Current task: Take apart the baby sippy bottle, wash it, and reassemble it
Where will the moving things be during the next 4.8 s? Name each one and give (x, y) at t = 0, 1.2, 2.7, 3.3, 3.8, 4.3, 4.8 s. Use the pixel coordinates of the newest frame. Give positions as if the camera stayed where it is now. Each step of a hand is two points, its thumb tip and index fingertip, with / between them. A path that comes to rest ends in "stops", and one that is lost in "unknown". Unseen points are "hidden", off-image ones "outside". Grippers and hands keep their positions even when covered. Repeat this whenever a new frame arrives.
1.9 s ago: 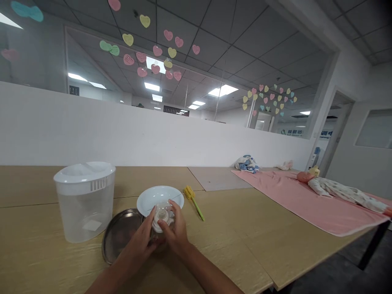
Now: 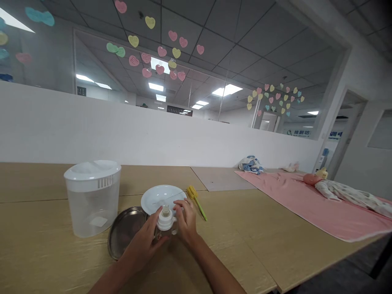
white screw collar ring: (165, 216) (166, 214) (182, 195) (174, 202) (184, 199) (186, 201) (189, 203)
clear silicone nipple: (166, 209) (166, 209) (182, 194) hidden hidden hidden hidden
right hand: (177, 208)/(173, 204) (169, 217)/(171, 198) (181, 199)/(184, 190) (178, 201)/(178, 200) (181, 199)/(184, 192) (183, 198)/(184, 195) (187, 195)/(192, 193)

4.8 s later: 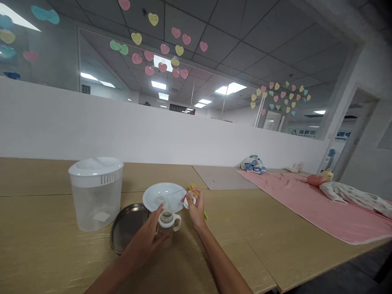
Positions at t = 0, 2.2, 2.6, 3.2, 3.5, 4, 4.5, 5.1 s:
white screw collar ring: (190, 201) (180, 199) (177, 200) (173, 200) stops
clear pitcher with white lid: (97, 194) hidden hidden (117, 191) (116, 190) (116, 188) (121, 186) (129, 192)
right hand: (188, 193)/(193, 192) (180, 200)/(181, 196) (183, 199)/(181, 197) (166, 227)/(166, 210) stops

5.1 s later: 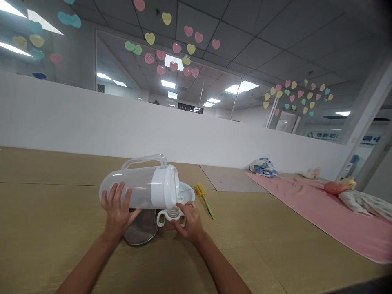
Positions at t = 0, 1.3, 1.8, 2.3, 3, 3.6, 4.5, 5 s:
straw with white weighted ball: hidden hidden hidden hidden hidden (180, 182) (166, 198) (145, 220)
clear pitcher with white lid: (140, 187) (129, 182) (119, 184) (107, 187) stops
yellow sponge brush with green handle: (204, 199) (204, 199) (204, 199) (203, 198) (207, 194) (191, 188) (187, 193) (194, 189)
left hand: (142, 202)/(132, 189) (137, 196)/(109, 184) unknown
right hand: (173, 221)/(175, 205) (174, 220)/(175, 205) (177, 217)/(180, 201) (204, 208)/(201, 204) (209, 208)/(206, 202) (198, 206)/(195, 195) (198, 208)/(194, 201) (201, 205)/(198, 200)

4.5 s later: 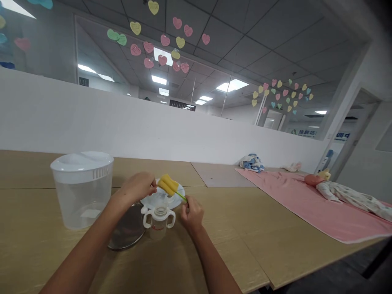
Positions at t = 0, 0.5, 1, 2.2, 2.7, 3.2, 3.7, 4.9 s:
clear dome bottle cap: hidden hidden hidden hidden (156, 184) (166, 179) (166, 182) (131, 205)
straw with white weighted ball: (149, 198) (127, 223) (131, 220) (121, 230) stops
yellow sponge brush with green handle: (176, 191) (183, 187) (183, 187) (181, 188) (181, 189) (179, 191) (177, 191) (179, 199)
left hand: (152, 190)/(150, 196) (132, 216)/(131, 213) (134, 208)/(136, 203) unknown
right hand: (188, 205)/(183, 198) (191, 202)/(188, 197) (191, 202)/(188, 197) (191, 202)/(187, 198) (190, 202)/(186, 199) (190, 204)/(185, 196) (187, 201)/(183, 193) (191, 198)/(188, 194)

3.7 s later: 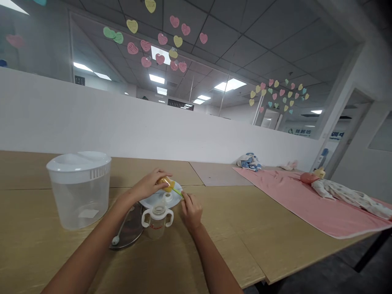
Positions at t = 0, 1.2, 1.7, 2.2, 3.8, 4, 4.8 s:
clear dome bottle cap: (164, 181) (127, 205) stops
clear silicone nipple: hidden hidden hidden hidden (167, 175) (164, 177) (133, 218)
yellow sponge brush with green handle: (175, 189) (177, 198) (184, 190) (183, 190) (181, 191) (182, 191) (188, 186)
left hand: (169, 181)/(172, 177) (130, 204)/(142, 193) (149, 193)/(153, 188) (159, 204)/(161, 207) (165, 176)/(168, 171) (162, 180)/(166, 173) (130, 213)/(135, 210)
right hand: (185, 199)/(181, 192) (189, 197)/(186, 193) (194, 195)/(191, 191) (193, 196)/(190, 192) (188, 198)/(188, 199) (189, 198)/(188, 199) (193, 196)/(191, 199)

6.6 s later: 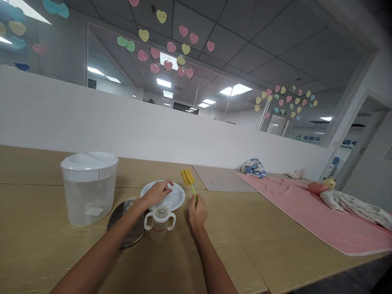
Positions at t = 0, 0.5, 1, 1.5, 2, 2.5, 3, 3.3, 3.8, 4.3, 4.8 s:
white screw collar ring: (169, 187) (165, 197) (164, 199) (164, 199) (164, 198) (165, 196) (162, 194) (162, 196) (163, 189) (174, 177) (148, 188)
yellow sponge brush with green handle: (192, 186) (190, 186) (189, 187) (187, 187) (187, 187) (186, 188) (187, 188) (187, 188) (186, 188) (184, 189) (179, 191)
left hand: (170, 191)/(173, 189) (166, 204)/(167, 203) (165, 204)/(166, 202) (164, 205)/(165, 205) (163, 206)/(166, 201) (161, 204)/(168, 193) (162, 200)/(168, 187) (164, 201)/(166, 191) (166, 198)/(164, 190) (174, 180)/(173, 174) (147, 194)/(153, 186)
right hand: (194, 196)/(193, 197) (194, 197)/(191, 200) (193, 197)/(191, 200) (192, 197)/(190, 201) (192, 197)/(190, 201) (192, 197)/(190, 201) (192, 197)/(190, 201) (192, 197)/(189, 201) (192, 197)/(189, 201) (191, 197)/(187, 199) (188, 201)/(185, 201)

